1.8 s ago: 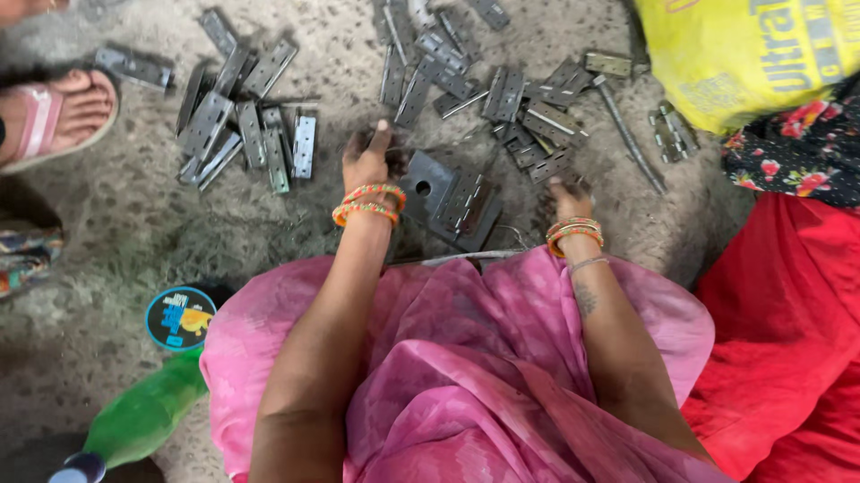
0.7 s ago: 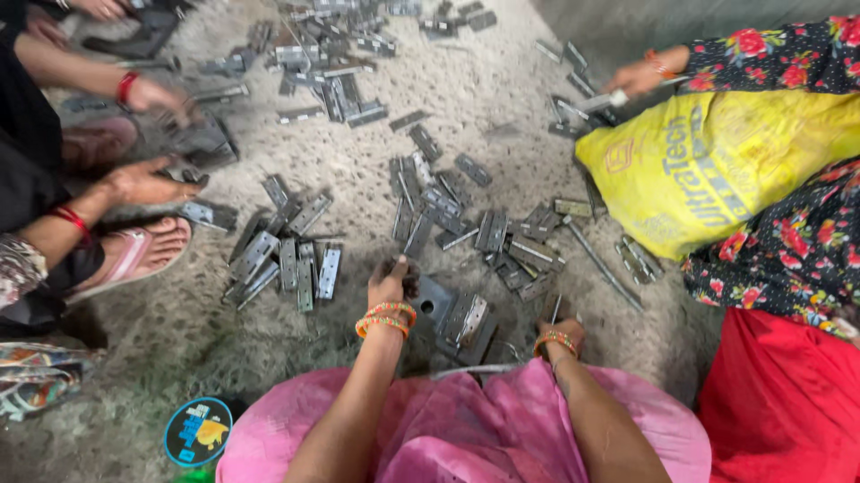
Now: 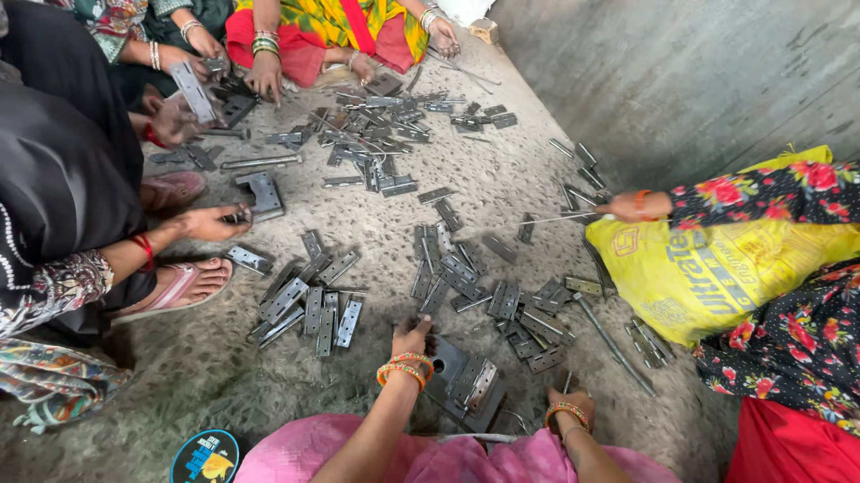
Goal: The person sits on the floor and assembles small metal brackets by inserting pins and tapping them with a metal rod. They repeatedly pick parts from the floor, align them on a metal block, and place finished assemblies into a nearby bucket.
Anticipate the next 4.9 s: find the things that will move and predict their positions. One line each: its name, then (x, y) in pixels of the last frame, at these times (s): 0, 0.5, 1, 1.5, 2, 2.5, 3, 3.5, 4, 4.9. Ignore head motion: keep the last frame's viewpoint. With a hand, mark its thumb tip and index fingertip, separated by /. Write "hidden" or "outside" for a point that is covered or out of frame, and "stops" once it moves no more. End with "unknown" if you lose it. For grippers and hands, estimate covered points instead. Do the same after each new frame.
stack of metal hinges: (474, 384) (474, 384) (479, 364) (476, 367) (483, 384) (483, 384) (489, 388) (495, 388) (505, 400) (491, 358)
left hand: (427, 316)/(428, 320) (434, 305)/(436, 310) (473, 346)/(465, 336) (463, 369)/(463, 353) (472, 370)/(467, 358) (473, 376)/(474, 365) (477, 392)/(475, 363) (481, 405)/(491, 383) (462, 404)/(471, 367) (464, 386)/(458, 351)
right hand: (548, 386)/(570, 396) (574, 372)/(572, 384) (493, 345)/(490, 354) (476, 368)/(480, 366) (512, 373)/(529, 386) (510, 369)/(512, 378) (501, 373)/(503, 386) (497, 384)/(507, 402) (479, 382)/(501, 389) (471, 381)/(488, 367)

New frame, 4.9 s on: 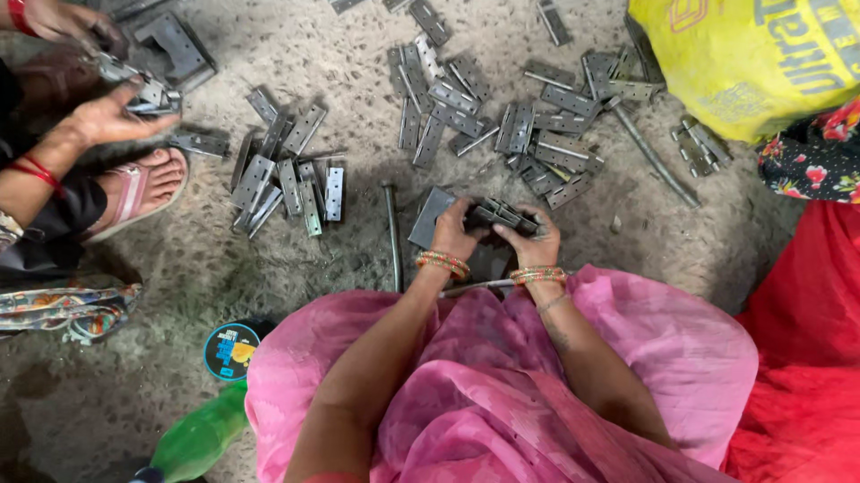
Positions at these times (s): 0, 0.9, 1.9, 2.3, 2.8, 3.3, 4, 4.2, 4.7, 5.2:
stack of metal hinges: (500, 217) (498, 232) (485, 220) (476, 212) (477, 212) (474, 213) (470, 213) (472, 214) (478, 217) (480, 217)
long steel bolt: (394, 236) (394, 236) (392, 218) (387, 221) (395, 220) (386, 210) (470, 216) (482, 218) (504, 229) (519, 232)
left hand: (488, 230)/(477, 195) (482, 240)/(486, 212) (394, 214)/(389, 201) (385, 228)/(365, 223) (392, 232)/(377, 227) (375, 198)/(376, 204) (432, 234)/(426, 222) (439, 241)/(433, 222) (452, 245)/(448, 227) (463, 249)/(458, 229)
right hand: (494, 225)/(512, 207) (486, 235)/(494, 212) (473, 222)/(484, 198) (461, 211)/(475, 188) (462, 212)/(476, 187) (457, 214)/(474, 191) (458, 216)/(476, 190) (458, 219)/(472, 197) (463, 217)/(476, 196) (468, 216)/(479, 197)

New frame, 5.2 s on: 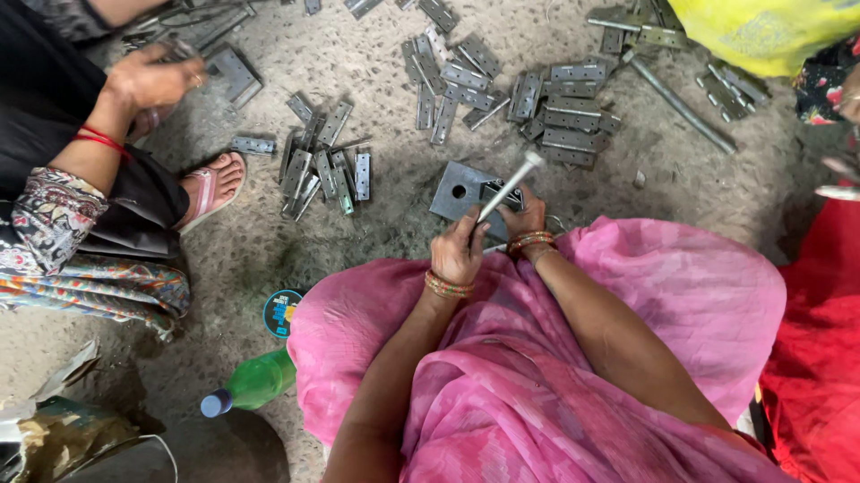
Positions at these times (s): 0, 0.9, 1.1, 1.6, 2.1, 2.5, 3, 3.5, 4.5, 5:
stack of metal hinges: (503, 196) (507, 195) (507, 195) (511, 192) (509, 194) (513, 192) (514, 194) (516, 193) (528, 187) (534, 193)
long steel bolt: (503, 192) (477, 179) (490, 194) (486, 192) (497, 197) (486, 194) (494, 195) (506, 200) (421, 197) (418, 210)
left hand: (483, 227)/(478, 208) (469, 216)/(462, 200) (480, 216)/(474, 201) (479, 216)/(472, 200) (488, 220)/(482, 206) (481, 214)/(474, 200) (492, 217)/(484, 203) (499, 221)/(492, 206) (442, 208)/(438, 195) (480, 204)/(470, 193)
right hand: (491, 196)/(500, 177) (491, 198)/(501, 174) (493, 196)/(504, 171) (493, 196)/(504, 171) (495, 195)/(507, 168) (495, 194)/(506, 172) (498, 195)/(510, 171) (501, 193)/(512, 175) (516, 190)/(525, 175) (541, 162)/(531, 168)

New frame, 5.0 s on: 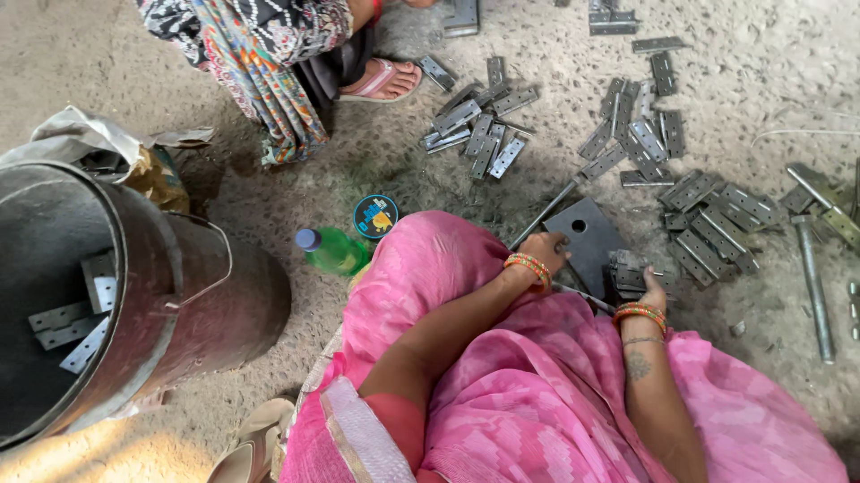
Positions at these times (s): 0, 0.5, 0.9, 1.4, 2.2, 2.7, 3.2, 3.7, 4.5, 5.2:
stack of metal hinges: (626, 274) (608, 274) (585, 264) (233, 183) hidden hidden hidden hidden hidden hidden
greenish steel hinge: (484, 156) (484, 156) hidden hidden hidden (483, 161) (583, 178) (612, 226) (646, 274) (633, 294)
left hand: (575, 250)/(572, 236) (597, 302)/(600, 285) (598, 308)/(606, 287) (279, 190)/(277, 195) (491, 157)/(479, 146) (476, 178)/(455, 160) (566, 202)/(578, 184) (573, 232)/(600, 217) (609, 280)/(619, 263) (492, 176)/(488, 166)
right hand: (654, 254)/(638, 253) (602, 274)/(606, 259) (581, 280)/(585, 261) (589, 264)/(584, 229) (619, 270)/(618, 263) (599, 278)/(598, 271) (602, 277)/(603, 265) (611, 275)/(619, 260) (631, 285)/(632, 280) (623, 279)/(626, 278)

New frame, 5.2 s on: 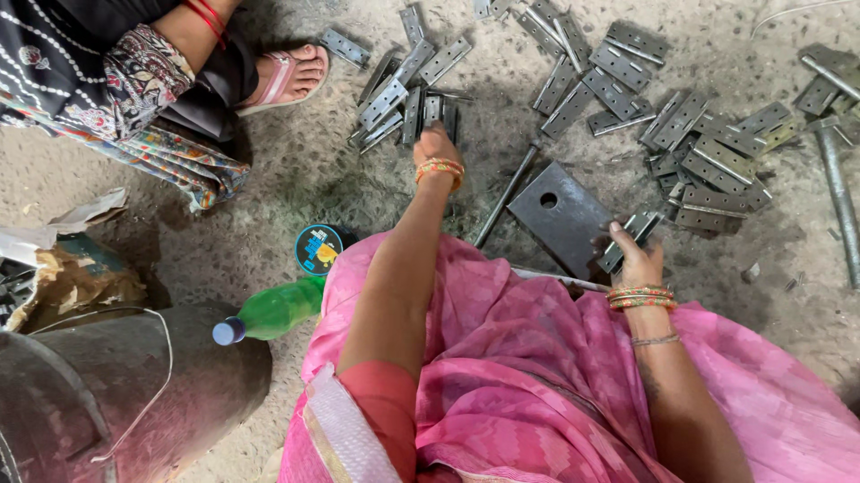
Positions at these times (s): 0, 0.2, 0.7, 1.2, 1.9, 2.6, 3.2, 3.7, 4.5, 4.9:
greenish steel hinge: (629, 241) (623, 240) (635, 234) (633, 243) (621, 236) (635, 240) (631, 239) (638, 232) (611, 176) (579, 155)
shiny silver hinge: (450, 123) (455, 124) (604, 227) (628, 237) (622, 230) hidden hidden hidden hidden hidden
grey steel hinge: (413, 115) (413, 115) (413, 115) (411, 115) (569, 150) (620, 231) (619, 232) hidden hidden hidden
left hand: (447, 137)/(440, 126) (455, 136)/(448, 135) (588, 232)/(596, 207) (444, 124)/(424, 118) (541, 167)/(550, 142) (411, 111)/(400, 104) (484, 147)/(478, 149) (636, 259)/(634, 225) (623, 216)/(615, 177) (587, 209)/(579, 170)
right hand: (615, 226)/(619, 222) (609, 227)/(611, 222) (624, 222)/(622, 218) (623, 225)/(629, 227) (623, 221)/(624, 218) (624, 230)/(633, 218) (622, 226)/(631, 215) (671, 207)/(636, 208) (589, 165)/(580, 163) (580, 159)/(582, 126)

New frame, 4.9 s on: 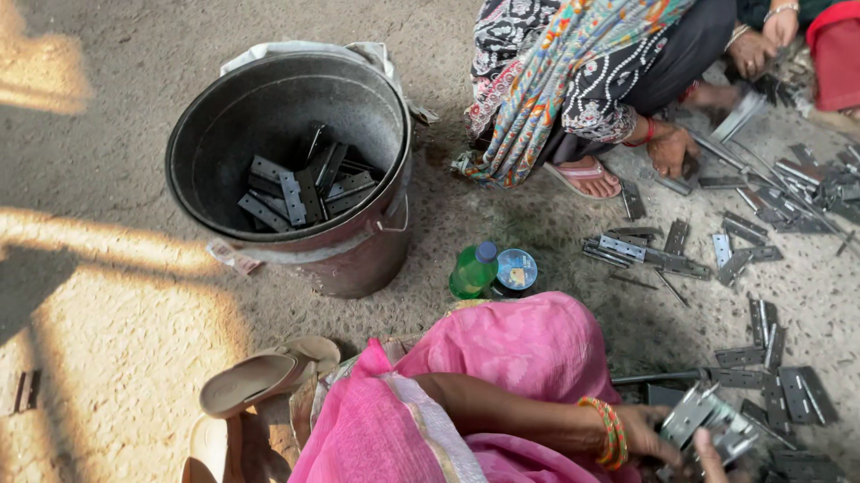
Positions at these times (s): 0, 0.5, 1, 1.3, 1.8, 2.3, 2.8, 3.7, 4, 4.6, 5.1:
metal block with a hole: (668, 409) (668, 409) (668, 409) (668, 409) (668, 409) (668, 409) (685, 466) stops
greenish steel hinge: (708, 427) (567, 123) hidden hidden hidden hidden hidden hidden hidden hidden hidden
left hand: (685, 467)/(690, 434) (575, 147)/(571, 124) (429, 124)/(440, 130) (509, 129)/(515, 131) (592, 159)/(593, 150) (716, 424)/(716, 421) (680, 436)/(685, 432) (666, 424)/(674, 420) (673, 424)/(680, 421) stops
right hand: (711, 430)/(723, 412) (697, 455)/(702, 440) outside/(695, 482) outside outside outside outside outside outside outside outside

